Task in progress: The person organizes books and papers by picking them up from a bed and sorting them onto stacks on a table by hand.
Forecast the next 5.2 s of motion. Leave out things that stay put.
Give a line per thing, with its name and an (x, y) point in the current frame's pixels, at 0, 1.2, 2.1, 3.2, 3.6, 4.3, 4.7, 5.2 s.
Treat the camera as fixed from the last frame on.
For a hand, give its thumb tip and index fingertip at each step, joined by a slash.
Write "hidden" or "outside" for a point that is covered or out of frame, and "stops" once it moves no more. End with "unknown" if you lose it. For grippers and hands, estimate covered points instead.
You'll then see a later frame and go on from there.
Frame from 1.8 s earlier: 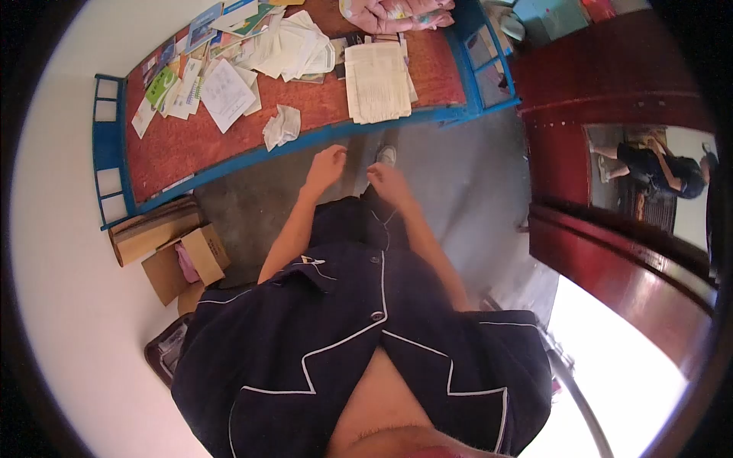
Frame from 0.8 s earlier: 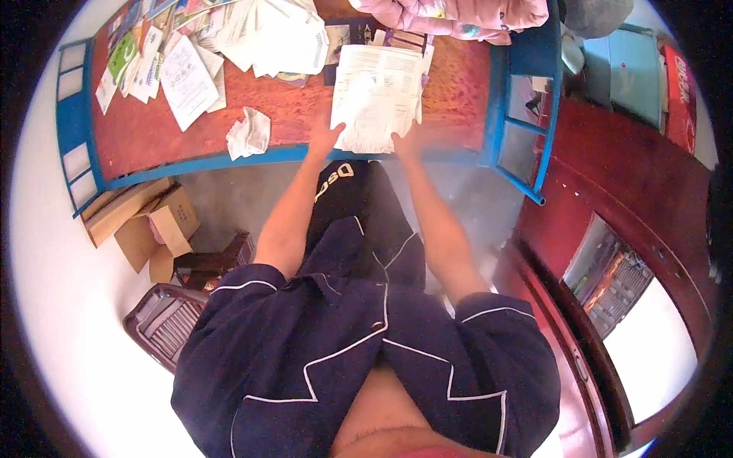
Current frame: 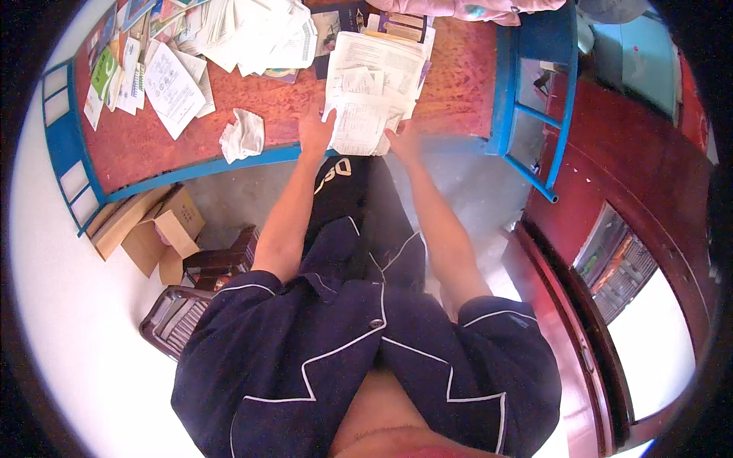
stack of creased printed papers: (371, 93) (368, 97) (371, 118) (363, 226) (371, 312) (330, 365) (323, 382) (318, 384)
left hand: (335, 113)/(321, 111) (333, 114)/(313, 102) (332, 136)/(333, 125) (323, 203)/(335, 192) (361, 286)/(367, 281) (340, 353)/(342, 350) (337, 372)/(337, 369) (332, 375)/(331, 373)
right hand: (385, 131)/(400, 123) (383, 131)/(395, 125) (394, 142)/(406, 127) (365, 257)/(375, 244) (349, 324)/(360, 322) (310, 365)/(315, 366) (306, 379)/(309, 381) (305, 384)/(306, 385)

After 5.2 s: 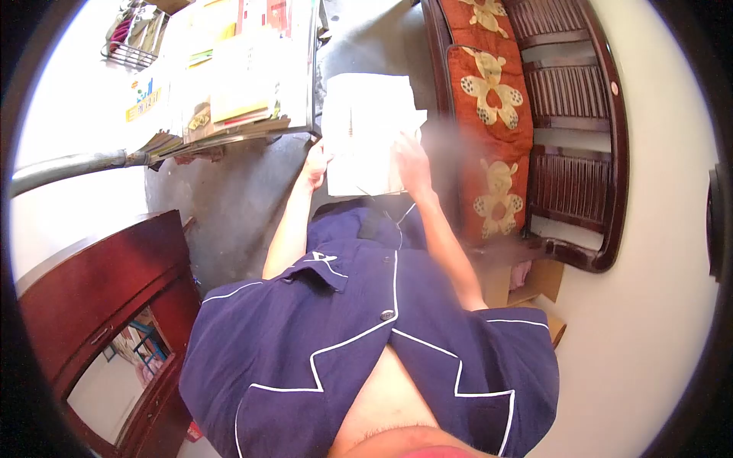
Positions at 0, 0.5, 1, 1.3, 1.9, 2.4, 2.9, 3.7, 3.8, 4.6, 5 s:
stack of creased printed papers: (370, 134) (354, 49) outside (247, 2) (214, 9) (204, 18) (208, 16) (206, 27) (211, 30) stops
left hand: (336, 149)/(340, 139) (332, 74)/(331, 69) (267, 16)/(269, 14) (246, 24)/(244, 26) (233, 18)/(228, 23) (225, 14)/(215, 29) (233, 7)/(224, 24) (221, 29)/(210, 36) (225, 36)/(217, 38) (263, 7)/(253, 14) (324, 25)/(316, 41)
right hand: (398, 151)/(398, 138) (390, 57)/(385, 47) outside outside outside outside outside (230, 15)/(216, 20) (233, 19)/(219, 24) outside/(249, 5) (306, 14)/(298, 23)

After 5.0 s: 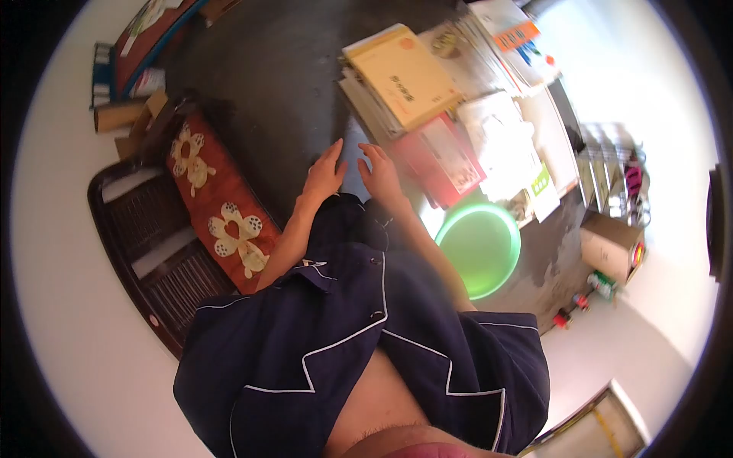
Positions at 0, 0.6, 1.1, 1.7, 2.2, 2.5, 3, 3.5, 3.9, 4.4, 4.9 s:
left hand: (344, 163)/(340, 141) (242, 134)/(236, 124) (222, 73)/(218, 67) (213, 25)/(211, 24) outside outside outside outside outside outside outside
right hand: (362, 161)/(362, 145) (250, 125)/(246, 115) (228, 59)/(227, 55) (217, 15)/(217, 16) outside outside outside outside outside outside outside

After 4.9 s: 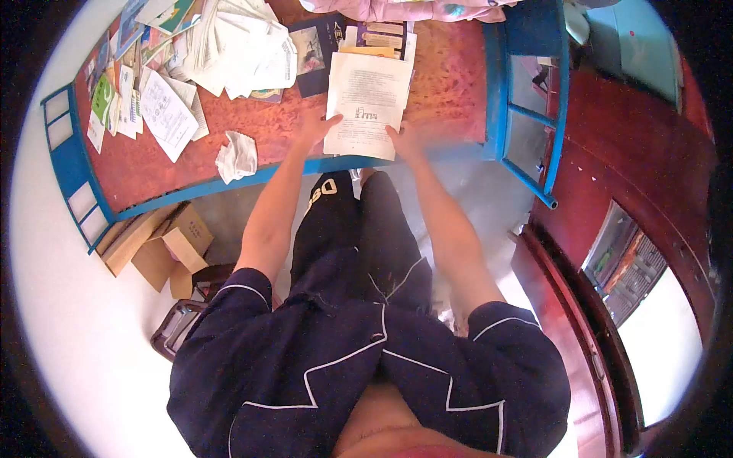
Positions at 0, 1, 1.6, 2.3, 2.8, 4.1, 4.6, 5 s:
printed white paper booklet: (366, 104) (330, 145) (360, 180) (392, 333) (356, 373) (350, 397) (352, 408) (374, 411)
left hand: (340, 117)/(337, 110) (308, 166)/(309, 163) (323, 172)/(329, 168) (381, 324)/(387, 315) (365, 366)/(369, 361) (365, 388)/(364, 387) (363, 404)/(363, 401) (380, 406)/(379, 405)
right hand: (385, 129)/(396, 124) (361, 161)/(368, 151) (377, 217)/(385, 206) (367, 333)/(374, 326) (342, 379)/(350, 379) (332, 401)/(335, 403) (338, 408)/(342, 410) (361, 412)/(365, 413)

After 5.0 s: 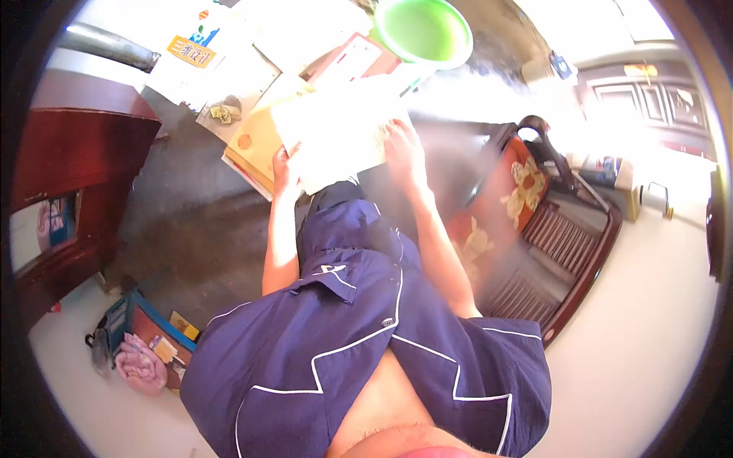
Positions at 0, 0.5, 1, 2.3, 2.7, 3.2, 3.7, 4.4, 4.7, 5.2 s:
printed white paper booklet: (340, 132) (330, 72) (318, 24) (307, 36) (307, 36) (307, 36) hidden hidden hidden hidden
left hand: (300, 145)/(305, 144) (294, 88)/(295, 88) (289, 43)/(290, 46) (298, 128)/(287, 129) (333, 242)/(320, 245) (370, 319)/(363, 320) (330, 357)/(327, 358) (291, 393)/(290, 390) (289, 419)/(290, 417) (269, 422)/(269, 421)
right hand: (389, 143)/(389, 127) (374, 70)/(370, 61) (358, 15)/(352, 3) (312, 94)/(295, 91) (333, 219)/(322, 223) (366, 313)/(361, 317) (310, 357)/(307, 359) (283, 397)/(282, 396) (279, 416)/(279, 416) (264, 421)/(264, 419)

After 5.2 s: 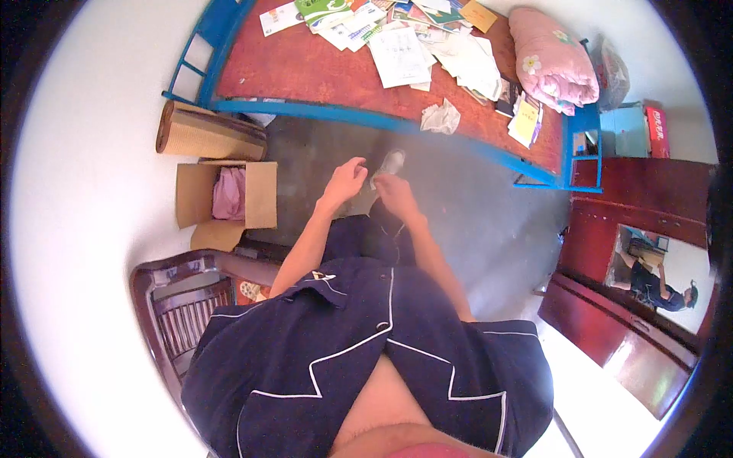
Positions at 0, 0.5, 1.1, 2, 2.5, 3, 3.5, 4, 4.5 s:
white sheet with diagrams: (399, 57) (399, 57) (399, 57) (396, 54) (363, 60) (360, 63) (350, 67) (345, 79) (349, 75)
yellow notebook with loose papers: hidden hidden hidden (425, 57) (425, 57) (397, 52) (396, 53) (409, 65) (393, 49)
left hand: (365, 171)/(362, 160) (374, 99)/(367, 92) (377, 72)/(375, 75) (379, 68)/(379, 75) (349, 75)/(346, 76) (349, 77)/(346, 79) (336, 83)/(333, 84) (328, 94)/(327, 94) (340, 91)/(339, 92)
right hand: (378, 183)/(378, 179) (393, 96)/(392, 95) (395, 91)/(394, 94) (401, 76)/(400, 78) (402, 84)/(403, 89) (414, 69)/(429, 67) (412, 74)/(417, 77) (422, 89)/(423, 91) (410, 73)/(410, 75)

